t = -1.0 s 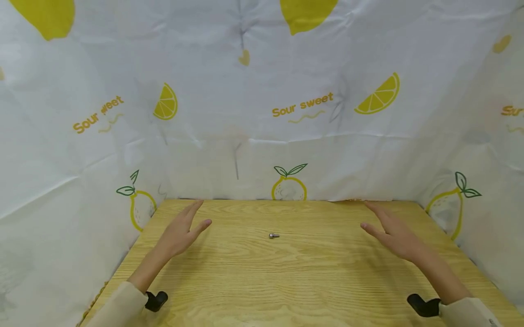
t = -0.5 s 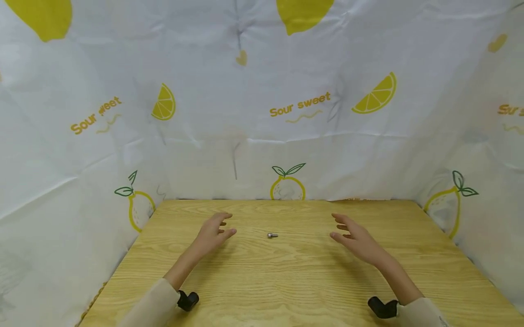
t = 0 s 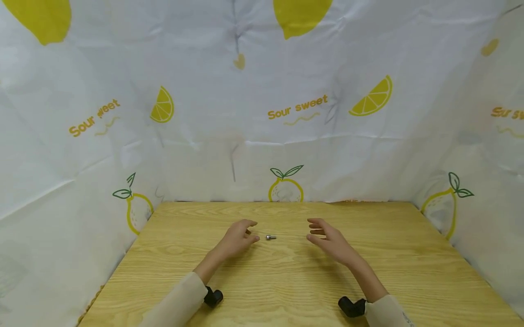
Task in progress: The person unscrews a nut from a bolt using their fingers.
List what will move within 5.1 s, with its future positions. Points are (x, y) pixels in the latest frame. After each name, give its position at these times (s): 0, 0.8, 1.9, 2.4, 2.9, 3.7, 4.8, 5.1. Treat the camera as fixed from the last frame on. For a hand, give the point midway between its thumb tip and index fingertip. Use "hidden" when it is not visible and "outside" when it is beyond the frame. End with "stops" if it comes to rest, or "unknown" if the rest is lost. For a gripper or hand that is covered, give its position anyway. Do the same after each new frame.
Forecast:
silver metal bolt: (271, 237) (272, 237) (280, 225) stops
small silver nut: (269, 237) hidden (280, 225) stops
left hand: (265, 231) (277, 239) (286, 230) stops
right hand: (314, 228) (298, 230) (286, 226) stops

